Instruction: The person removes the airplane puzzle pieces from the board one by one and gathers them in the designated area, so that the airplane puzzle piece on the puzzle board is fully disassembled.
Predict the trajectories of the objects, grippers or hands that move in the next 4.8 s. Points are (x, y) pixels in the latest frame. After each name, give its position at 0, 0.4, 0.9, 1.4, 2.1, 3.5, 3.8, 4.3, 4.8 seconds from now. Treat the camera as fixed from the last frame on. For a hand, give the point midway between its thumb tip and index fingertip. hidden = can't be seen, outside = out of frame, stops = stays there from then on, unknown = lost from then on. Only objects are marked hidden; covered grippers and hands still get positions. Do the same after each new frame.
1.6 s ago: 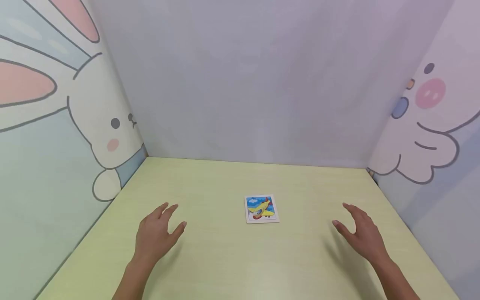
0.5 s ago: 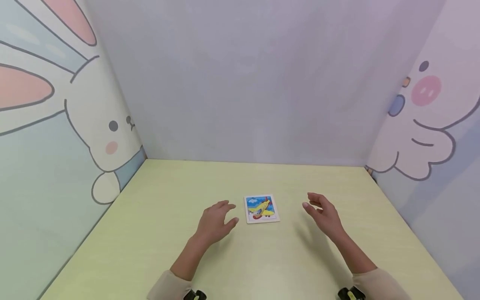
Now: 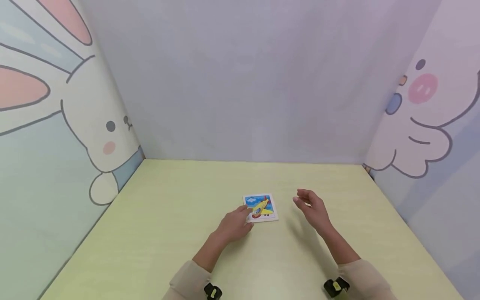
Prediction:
blue puzzle piece with white cloud: (251, 200) (251, 200) (251, 200) (251, 200) (251, 200) (254, 196) (255, 195) (263, 195) (276, 193)
right hand: (298, 196) (288, 193) (277, 188) (261, 190) (255, 197) (255, 195) (256, 194) (265, 193) (279, 192)

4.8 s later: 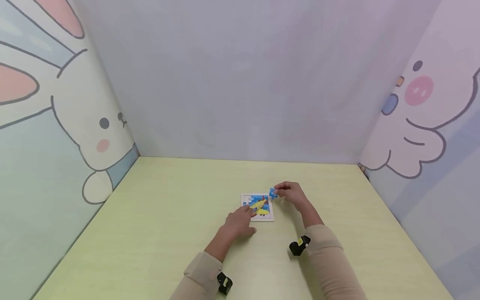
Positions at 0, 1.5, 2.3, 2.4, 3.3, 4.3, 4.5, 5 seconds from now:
right hand: (276, 191) (280, 190) (274, 187) (272, 188) (259, 198) stops

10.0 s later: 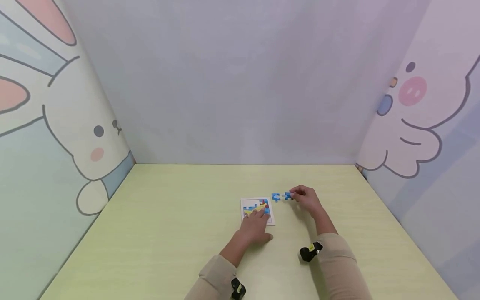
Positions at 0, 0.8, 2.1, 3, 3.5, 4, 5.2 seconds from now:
right hand: (293, 195) (295, 197) (293, 199) (268, 202) stops

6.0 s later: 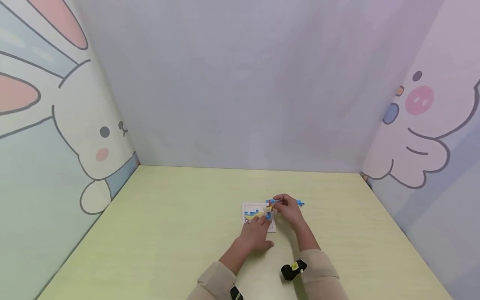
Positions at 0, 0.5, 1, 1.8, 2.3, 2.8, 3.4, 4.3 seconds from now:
puzzle piece with airplane tail: (271, 204) (289, 205) (306, 204) (315, 202) (314, 202) (315, 203) (316, 204) hidden
right hand: (276, 204) (293, 205) (311, 205) (321, 202) (322, 203) (324, 203) (325, 203) (304, 204)

